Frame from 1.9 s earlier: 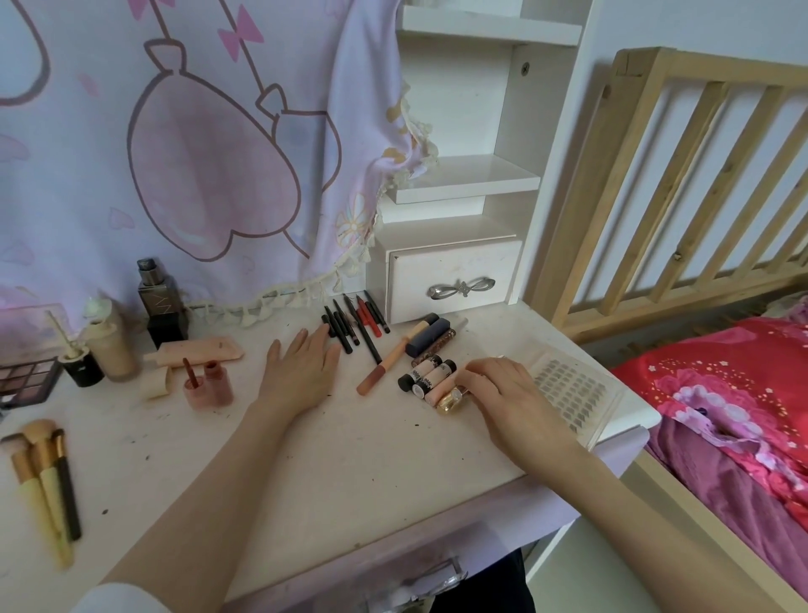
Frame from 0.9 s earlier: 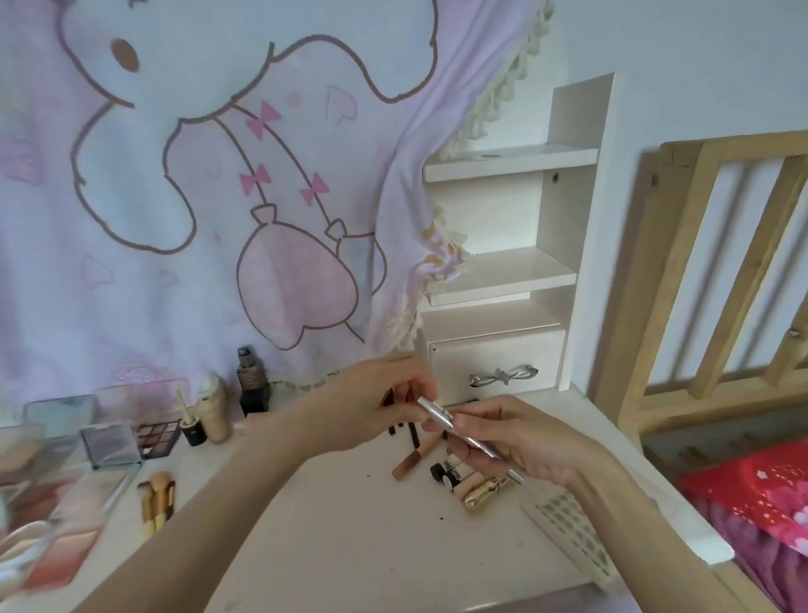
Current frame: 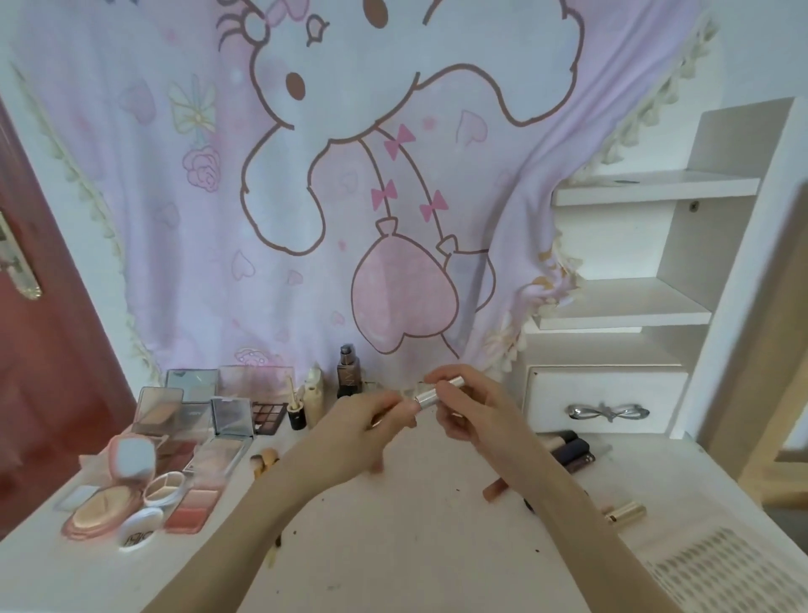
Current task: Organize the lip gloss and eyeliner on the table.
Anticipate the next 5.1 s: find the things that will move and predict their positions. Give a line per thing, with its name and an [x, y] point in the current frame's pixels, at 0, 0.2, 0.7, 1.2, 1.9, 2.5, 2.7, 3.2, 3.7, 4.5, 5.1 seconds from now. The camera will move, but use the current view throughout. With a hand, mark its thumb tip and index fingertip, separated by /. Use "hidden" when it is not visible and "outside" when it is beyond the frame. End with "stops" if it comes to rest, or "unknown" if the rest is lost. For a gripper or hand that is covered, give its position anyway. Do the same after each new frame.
slim silver mascara tube: [427, 398] [405, 422] [391, 426] [406, 427] [430, 442] [431, 417] [437, 417] [444, 416] [446, 421] stops
silver mascara wand cap: [452, 384] [433, 417] [428, 407] [473, 404] [494, 437] [469, 425] [466, 428] [454, 430] stops
gold mascara tube: [619, 517] [619, 517] [619, 517] [619, 517] [619, 517] [619, 517] [619, 517] [619, 517] [619, 517] [619, 517] [577, 536]
left hand: [416, 400]/[413, 424] [413, 420]/[399, 422] [402, 427]/[375, 449] [412, 423]/[405, 432] [428, 443]/[425, 445] [433, 416]/[425, 416] [436, 418]/[430, 415] [441, 419]/[440, 418] [437, 422]/[443, 418] [435, 468]/[426, 436] [437, 470]/[426, 437]
right hand: [435, 382]/[427, 389] [432, 386]/[434, 414] [419, 394]/[423, 412] [472, 389]/[480, 400] [499, 444]/[491, 434] [474, 426]/[472, 428] [466, 428]/[468, 434] [457, 428]/[462, 437] [463, 429]/[461, 439] [589, 519]/[574, 505] [590, 524]/[573, 509]

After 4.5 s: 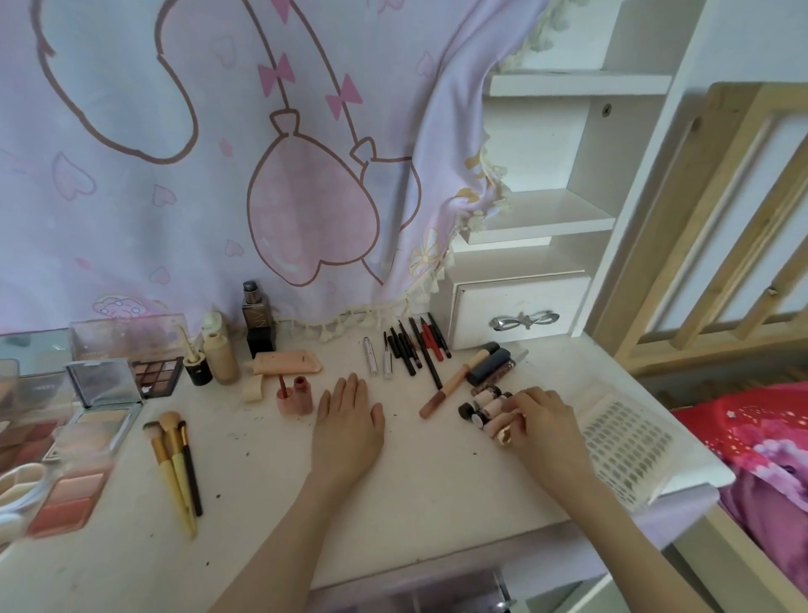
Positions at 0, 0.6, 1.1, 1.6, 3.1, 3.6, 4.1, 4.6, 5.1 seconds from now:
gold mascara tube: [505, 435] [510, 433] [503, 411] [442, 401] [344, 414] [322, 419] [293, 438] [307, 425] [321, 435]
gold mascara wand cap: hidden hidden hidden [485, 432] [398, 385] [377, 381] [346, 392] [363, 377] [396, 379]
left hand: [372, 398]/[358, 368] [373, 399]/[358, 369] [372, 399]/[358, 370] [429, 383]/[436, 370] [357, 416]/[351, 429] [334, 415]/[331, 433] [305, 433]/[309, 451] [310, 423]/[309, 436] [332, 433]/[331, 451]
right hand: [519, 416]/[504, 407] [520, 420]/[503, 410] [522, 424]/[507, 408] [429, 380]/[424, 393] [371, 382]/[366, 370] [340, 381]/[345, 390] [308, 401]/[320, 404] [342, 382]/[343, 384] [380, 370]/[380, 382]

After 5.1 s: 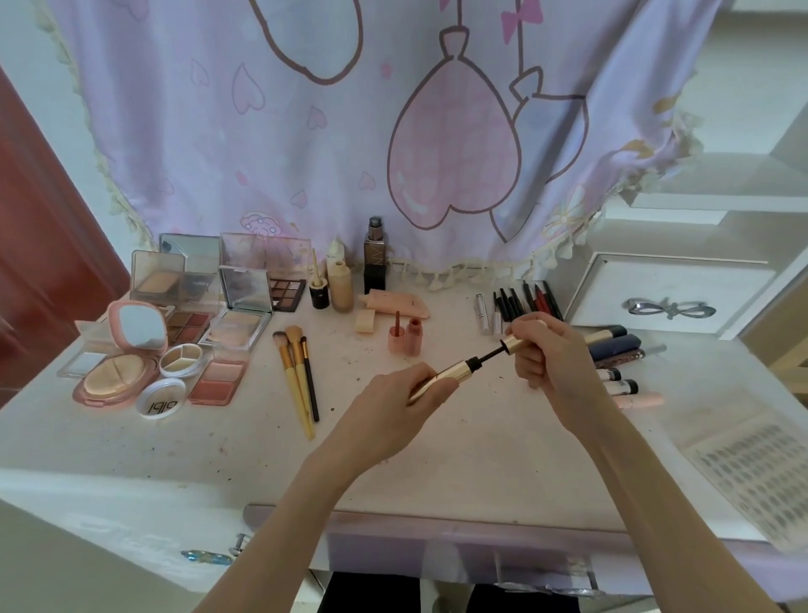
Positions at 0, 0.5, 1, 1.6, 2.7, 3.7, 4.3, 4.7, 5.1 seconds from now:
gold mascara tube: [444, 378] [483, 386] [484, 383] [462, 344] [467, 311] stops
gold mascara wand cap: [515, 341] [557, 349] [611, 341] [526, 338] [507, 313] [477, 323] stops
left hand: [451, 379]/[443, 395] [483, 384]/[470, 416] [486, 380]/[470, 415] [463, 355]/[452, 360] [464, 332]/[461, 327] [464, 333]/[464, 316] [465, 332]/[469, 312] [476, 346]/[459, 302] [481, 369]/[460, 325]
right hand: [505, 328]/[507, 339] [551, 324]/[552, 344] [607, 320]/[613, 338] [522, 350]/[520, 341] [505, 320]/[509, 309] [482, 316]/[474, 320] [489, 325]/[476, 321] [524, 340]/[515, 329] [546, 367]/[531, 355]

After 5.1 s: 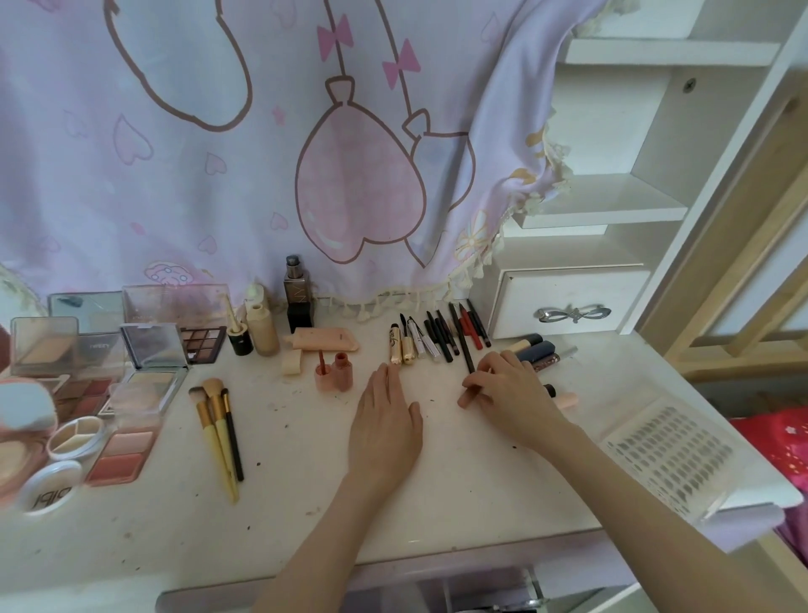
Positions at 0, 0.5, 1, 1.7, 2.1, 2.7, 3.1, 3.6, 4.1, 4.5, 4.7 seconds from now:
peach lip gloss tube: hidden [474, 381] [452, 383] [411, 385] [385, 409] [377, 402] [383, 380] [383, 374] [377, 368] [382, 363] [382, 362]
lip gloss wand with brown cap: [467, 397] [460, 393] [453, 387] [440, 377] [405, 395] [388, 384] [383, 362] [385, 332] [441, 307] [439, 351] [434, 358]
left hand: [411, 395]/[386, 354] [411, 400]/[389, 367] [411, 400]/[392, 367] [401, 394]/[391, 384] [359, 410]/[368, 440] [382, 399]/[389, 407] [382, 385]/[387, 377] [381, 379]/[383, 370] stops
right hand: [472, 384]/[458, 374] [468, 379]/[455, 372] [473, 341]/[462, 343] [441, 364]/[432, 380] [408, 375]/[402, 393] [387, 362]/[392, 358] [375, 340]/[394, 342] [380, 324]/[394, 335] [450, 306]/[441, 304] [439, 357]/[424, 361] [428, 366]/[421, 370]

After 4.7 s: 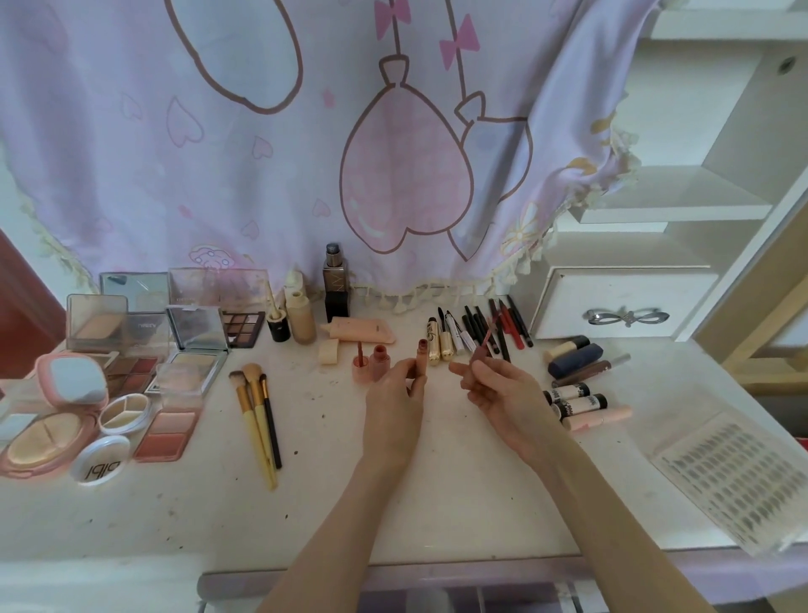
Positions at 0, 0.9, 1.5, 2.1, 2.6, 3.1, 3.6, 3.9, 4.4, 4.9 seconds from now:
lip gloss wand with brown cap: [478, 358] [437, 363] stops
pink lip balm with white tip: [581, 421] [581, 421] [581, 421] [581, 421] [568, 423] [439, 435] [426, 434] [427, 437] [393, 422] [416, 431]
pink lip balm cap: [616, 413] [616, 413] [616, 413] hidden hidden [470, 433] [471, 428] [471, 431] [488, 413] [483, 411]
left hand: [421, 371]/[423, 361] [414, 371]/[419, 364] [431, 421]/[434, 415] [448, 426]/[453, 398] [447, 429]/[451, 399] [433, 421]/[438, 428] [443, 435]/[435, 425] [446, 430]/[435, 434] [410, 410]/[402, 412] [426, 420]/[413, 426]
right hand: [470, 365]/[463, 368] [436, 375]/[430, 362] [473, 408]/[472, 387] [596, 427]/[592, 401] [570, 420]/[565, 408] [458, 407]/[456, 429] [461, 421]/[453, 425] [472, 420]/[457, 425] [487, 411]/[482, 411] [480, 412]/[491, 412]

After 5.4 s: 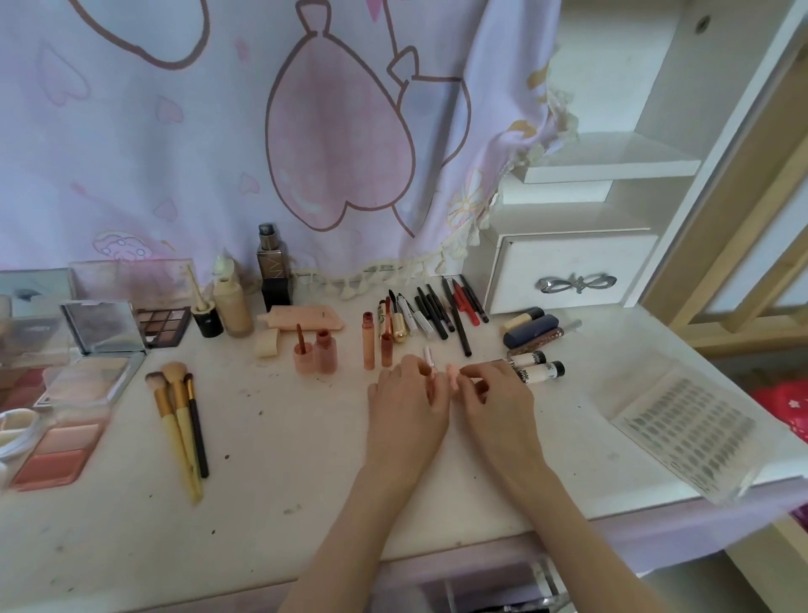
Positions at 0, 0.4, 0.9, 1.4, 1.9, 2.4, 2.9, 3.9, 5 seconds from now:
gold mascara tube: [384, 316] [384, 316] [384, 316] [384, 316] [348, 318] [370, 314] stops
gold mascara wand cap: [398, 325] [398, 325] [398, 325] [385, 313] stops
pink lip balm with white tip: [431, 373] [441, 369] [439, 371] [438, 371] [437, 370] [438, 368] [439, 370] [441, 358] [441, 358]
pale tube with black ends: [540, 372] [540, 372] [540, 372] [540, 372] [540, 372] [540, 372] [535, 372] [485, 391] [478, 397]
left hand: [440, 365]/[431, 372] [443, 376]/[441, 361] [422, 378]/[436, 364] [409, 380]/[431, 372] [407, 382]/[433, 374] [408, 381]/[436, 374] [423, 384]/[440, 366] [471, 391]/[468, 384] [483, 411]/[466, 385]
right hand: [459, 372]/[456, 373] [464, 376]/[455, 364] [446, 333]/[412, 319] [432, 342]/[377, 325] [412, 333]/[351, 319] [435, 331]/[374, 307] [535, 371]/[521, 357] [490, 371]/[498, 397] [493, 387]/[491, 385]

